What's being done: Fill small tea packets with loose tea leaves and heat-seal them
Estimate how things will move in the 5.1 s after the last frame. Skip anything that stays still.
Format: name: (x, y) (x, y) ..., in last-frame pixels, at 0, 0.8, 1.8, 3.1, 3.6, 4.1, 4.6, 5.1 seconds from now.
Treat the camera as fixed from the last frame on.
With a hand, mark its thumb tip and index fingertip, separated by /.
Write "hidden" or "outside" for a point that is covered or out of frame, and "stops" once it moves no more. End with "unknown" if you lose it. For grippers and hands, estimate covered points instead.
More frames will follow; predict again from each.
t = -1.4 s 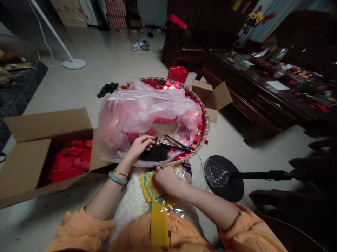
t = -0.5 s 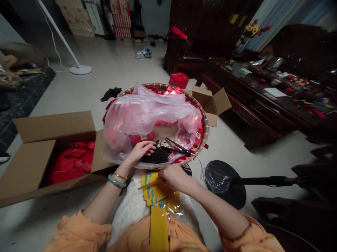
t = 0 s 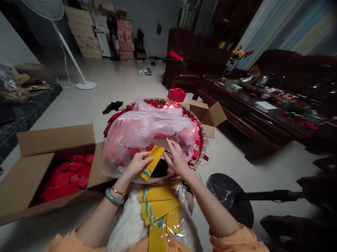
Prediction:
yellow tea packet: (152, 162) (152, 166) (154, 164) (157, 157) (155, 157) (146, 154) (143, 153) (144, 153)
left hand: (156, 159)/(156, 154) (155, 153)/(155, 158) (154, 154)/(156, 160) (148, 150)/(152, 157) (153, 164)/(154, 148) (145, 160)/(147, 149) (143, 157)/(143, 148) (144, 158)/(144, 147)
right hand: (164, 154)/(162, 142) (159, 154)/(155, 147) (160, 151)/(158, 153) (161, 154)/(156, 159) (157, 151)/(151, 157) (161, 152)/(157, 156) (150, 178)/(145, 159) (151, 177)/(144, 165)

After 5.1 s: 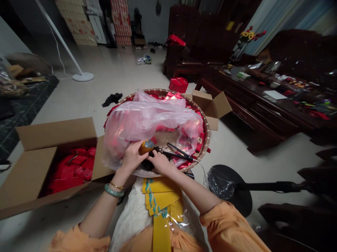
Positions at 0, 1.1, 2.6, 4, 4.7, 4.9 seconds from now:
handful of dark tea leaves: (153, 157) (166, 146) (157, 147) hidden hidden hidden
left hand: (146, 151)/(146, 141) (148, 153)/(148, 142) (152, 154)/(152, 142) stops
right hand: (154, 170)/(146, 158) (170, 140)/(166, 141) (157, 138)/(155, 131) (163, 150)/(164, 149) (158, 145)/(154, 143) (154, 154)/(152, 149)

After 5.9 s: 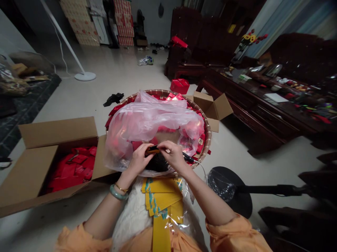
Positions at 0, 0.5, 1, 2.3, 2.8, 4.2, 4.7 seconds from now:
yellow tea packet: (152, 150) (152, 149) (160, 151) (147, 149) (147, 150) (152, 150) (150, 151)
left hand: (153, 153)/(154, 146) (153, 155)/(155, 148) (155, 160)/(157, 153) (149, 153)/(145, 138) (148, 153)/(146, 145) (151, 156)/(149, 142) (152, 154)/(148, 141)
right hand: (160, 149)/(156, 149) (157, 148)/(159, 149) (165, 147)/(163, 149) (156, 155)/(151, 147) (159, 154)/(157, 151) (154, 143)/(152, 140) (151, 147)/(149, 144)

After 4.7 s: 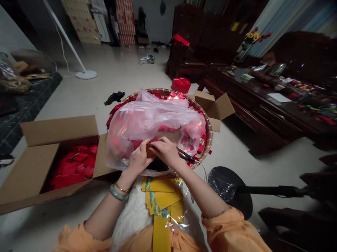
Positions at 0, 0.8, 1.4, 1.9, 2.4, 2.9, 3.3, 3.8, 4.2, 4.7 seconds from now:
yellow tea packet: (151, 150) (154, 156) (156, 152) (157, 156) (157, 148) (159, 156) (162, 160) (160, 161) (161, 159) (158, 151)
left hand: (153, 154)/(149, 140) (157, 155)/(156, 148) (163, 159)/(161, 154) (161, 166)/(160, 156) (158, 156)/(157, 142) (162, 156)/(165, 145) (158, 156)/(164, 151) (158, 160)/(155, 158) (155, 162)/(161, 157) (152, 148)/(148, 141)
right hand: (152, 146)/(150, 144) (160, 149)/(157, 148) (162, 142)/(163, 144) (157, 141)/(169, 148) (170, 138)/(166, 141) (160, 154)/(163, 153) (160, 156)/(161, 154) (161, 159)/(166, 156) (167, 163)/(165, 155) (168, 153)/(175, 139)

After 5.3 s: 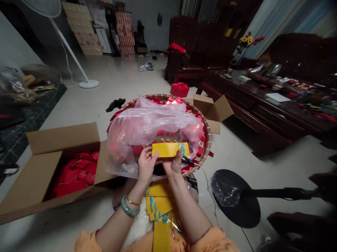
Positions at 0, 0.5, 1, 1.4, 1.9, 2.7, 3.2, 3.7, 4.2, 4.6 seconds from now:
yellow tea packet: (170, 150) (166, 152) (169, 150) (159, 152) (156, 152) (167, 151) (163, 153) (159, 153) (152, 154) (146, 159)
handful of dark tea leaves: hidden hidden hidden hidden hidden (148, 157) (139, 153) (142, 152) (142, 147) (143, 153)
left hand: (158, 152)/(153, 149) (160, 158)/(159, 160) (158, 157)/(159, 159) (148, 150)/(153, 148) (150, 150)/(154, 149) (144, 150)/(146, 147) (133, 146)/(138, 145) (151, 148)/(149, 147) (147, 150)/(150, 145) (148, 156)/(153, 154)
right hand: (181, 148)/(172, 139) (179, 147)/(166, 144) (186, 144)/(171, 140) (163, 155)/(162, 142) (152, 160)/(157, 144) (180, 145)/(171, 144) (176, 149)/(166, 148) (171, 149)/(162, 149) (162, 159)/(151, 165) (156, 161)/(152, 160)

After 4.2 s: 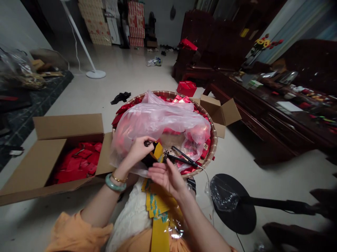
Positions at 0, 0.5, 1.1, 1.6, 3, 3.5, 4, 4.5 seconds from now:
yellow tea packet: (157, 151) (151, 156) (150, 158) (149, 156) (152, 154) (157, 151) (158, 157) (163, 157)
black handheld heat sealer: (183, 157) (183, 157) (183, 157) (183, 157) (183, 157) (180, 152) (177, 153) (173, 149)
left hand: (153, 146)/(157, 142) (153, 152)/(158, 151) (149, 132)/(154, 135) (140, 135)/(153, 139) (156, 158)/(156, 151) (161, 151)/(159, 146) (165, 153)/(161, 148) (171, 159)/(168, 153)
right hand: (168, 157)/(156, 163) (162, 159)/(158, 157) (153, 153)/(149, 152) (151, 154)/(151, 154) (156, 156)/(157, 156) (175, 155)/(178, 142) (179, 159)/(180, 152) (171, 154)/(168, 145)

